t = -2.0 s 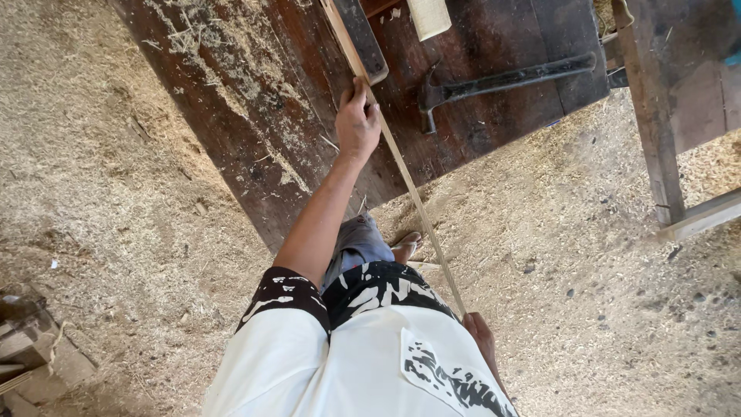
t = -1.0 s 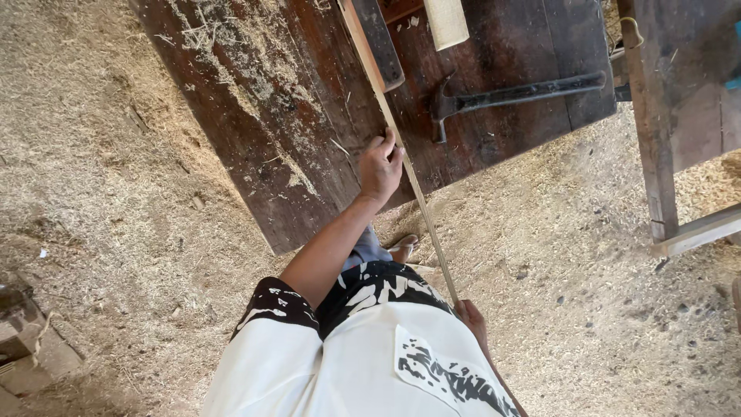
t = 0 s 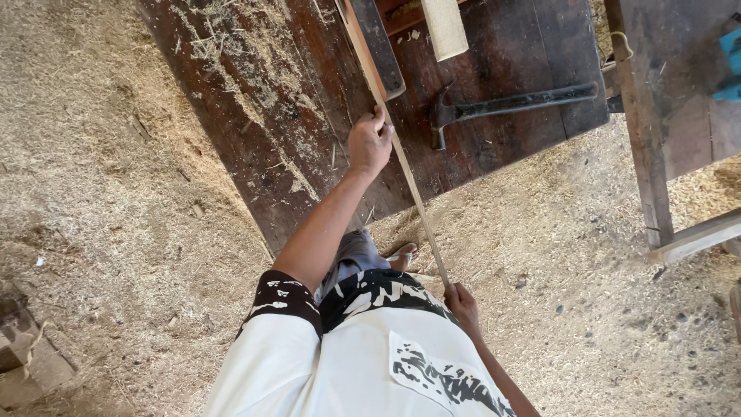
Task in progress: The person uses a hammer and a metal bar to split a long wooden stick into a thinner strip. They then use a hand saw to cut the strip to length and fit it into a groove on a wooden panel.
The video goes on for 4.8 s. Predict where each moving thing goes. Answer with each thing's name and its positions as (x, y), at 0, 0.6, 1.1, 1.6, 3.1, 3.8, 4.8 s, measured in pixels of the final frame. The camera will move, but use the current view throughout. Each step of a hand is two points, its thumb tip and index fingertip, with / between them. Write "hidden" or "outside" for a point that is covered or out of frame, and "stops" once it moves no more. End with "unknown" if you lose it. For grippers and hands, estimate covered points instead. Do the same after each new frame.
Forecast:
long thin wooden stick: (380, 102) (378, 99) (376, 91) (370, 78) (401, 219) (339, 158) (311, 132)
black claw hammer: (501, 107) (501, 107) (501, 107) (501, 107) (501, 107) (501, 107) outside
left hand: (389, 125)/(382, 107) (407, 167)/(401, 157) (403, 154)/(398, 144) (392, 130)/(391, 126) (444, 284)/(448, 285) (382, 208)/(392, 219) (346, 159)/(360, 170)
right hand: (450, 284)/(446, 299) (452, 279)/(447, 292) (445, 267)/(442, 278) (438, 251)/(433, 264) (493, 364)/(489, 369) (499, 192)/(502, 178) outside

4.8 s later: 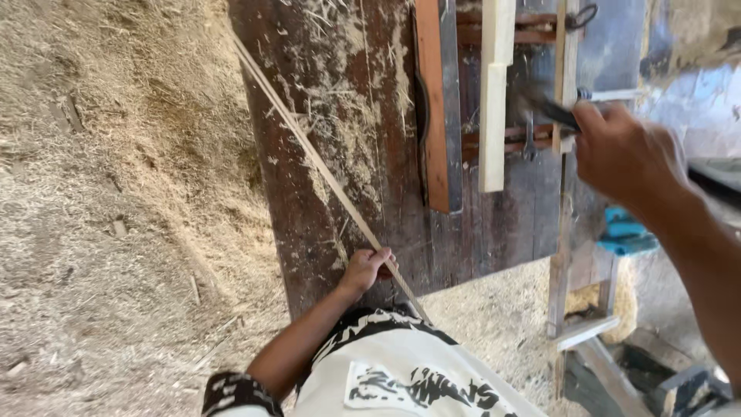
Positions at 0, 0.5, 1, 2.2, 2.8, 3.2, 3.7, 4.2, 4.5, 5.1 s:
long thin wooden stick: (353, 214) (355, 204) (355, 205) (413, 268) (428, 288) (431, 274) (426, 267) (428, 267) (430, 267) (425, 253)
black claw hammer: (614, 137) outside hidden (503, 236) stops
left hand: (386, 249)/(392, 260) (392, 248)/(398, 261) (392, 257)/(395, 273) (427, 296)/(428, 305) (446, 333)/(438, 328) (443, 316)/(439, 307) (437, 310)/(432, 296) (436, 306)/(429, 289) (435, 302)/(430, 286) (435, 289)/(429, 271)
right hand: (577, 129)/(577, 120) (432, 4)/outside (412, 18)/outside (509, 291)/(499, 290) outside outside/(441, 414) outside/(434, 412) outside/(435, 411) (439, 416)/(435, 408) (435, 393)/(427, 388)

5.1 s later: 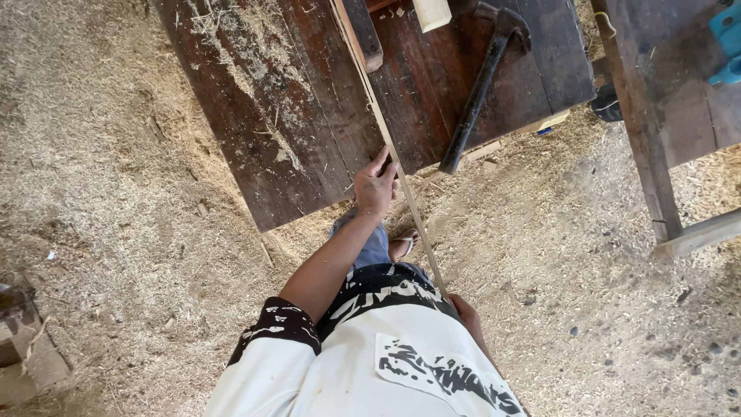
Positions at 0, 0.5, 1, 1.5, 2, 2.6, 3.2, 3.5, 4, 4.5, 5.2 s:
long thin wooden stick: (383, 130) (373, 100) (358, 62) (374, 99) (370, 87) (363, 68) (369, 80) (368, 78) (362, 63) (371, 84) (366, 73)
left hand: (397, 164)/(388, 147) (385, 136)/(372, 112) (368, 91)/(355, 65) (362, 71)/(349, 47) (386, 131)/(368, 100) (377, 104)/(358, 71) (371, 87)/(354, 58) (380, 113)/(366, 91) (374, 95)/(363, 74) (371, 87)/(360, 66) (378, 105)/(368, 87)
right hand: (446, 300)/(441, 297) (437, 269)/(433, 273) (421, 225)/(417, 239) (438, 266)/(437, 282) (434, 255)/(430, 270) (426, 229)/(423, 250) (432, 249)/(430, 267) (430, 245)/(428, 264) (424, 221)/(420, 242) (429, 240)/(427, 254) (423, 220)/(421, 241)

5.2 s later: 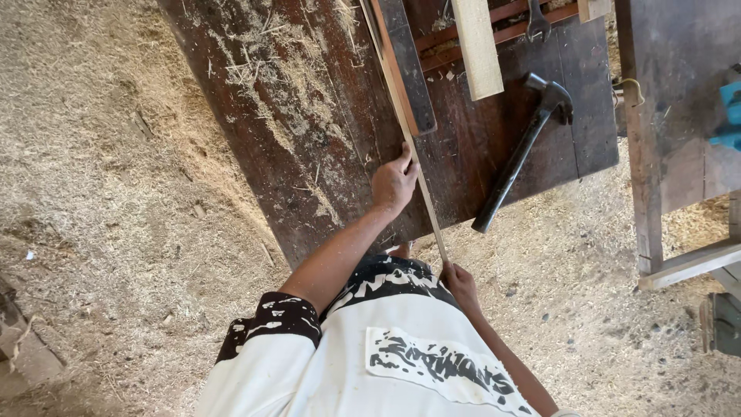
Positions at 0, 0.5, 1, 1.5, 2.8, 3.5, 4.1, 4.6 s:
long thin wooden stick: (402, 122) (398, 112) (406, 123) (396, 104) (416, 154) (383, 178) (441, 242) (428, 246)
left hand: (418, 164)/(408, 144) (410, 137)/(403, 121) (406, 130)/(400, 112) (412, 140)/(407, 124) (442, 239)/(431, 239) (436, 239)/(436, 238) (410, 253)/(412, 214) (410, 254)/(395, 238)
right hand: (447, 262)/(443, 280) (447, 250)/(439, 266) (451, 264)/(446, 281) (443, 241)/(437, 261) (450, 274)/(442, 288) (471, 270)/(470, 279) (488, 263)/(510, 263) (503, 279)/(525, 277)

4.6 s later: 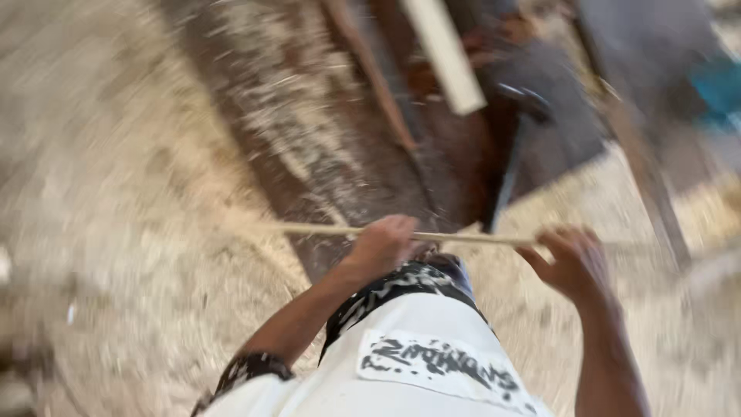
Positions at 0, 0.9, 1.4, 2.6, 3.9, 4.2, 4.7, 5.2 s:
long thin wooden stick: (440, 236) (505, 255) (456, 262) (423, 284) outside outside outside outside
left hand: (424, 246)/(407, 235) (488, 262)/(481, 255) (499, 271)/(492, 265) (475, 288)/(469, 287) outside outside outside outside
right hand: (519, 252)/(539, 246) (574, 246)/(570, 246) (542, 181)/(564, 164) (528, 228)/(522, 240) outside outside outside outside

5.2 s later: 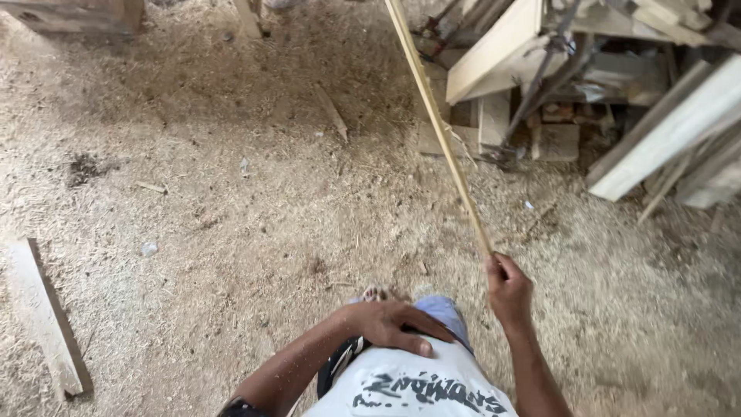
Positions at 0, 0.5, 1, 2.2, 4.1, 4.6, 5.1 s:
long thin wooden stick: (480, 237) (452, 42) outside outside outside outside outside
left hand: (429, 344)/(447, 333) (393, 158)/(394, 145) (341, 52)/(335, 53) outside outside outside outside
right hand: (491, 262)/(489, 258) (447, 48)/(450, 32) outside outside outside unknown

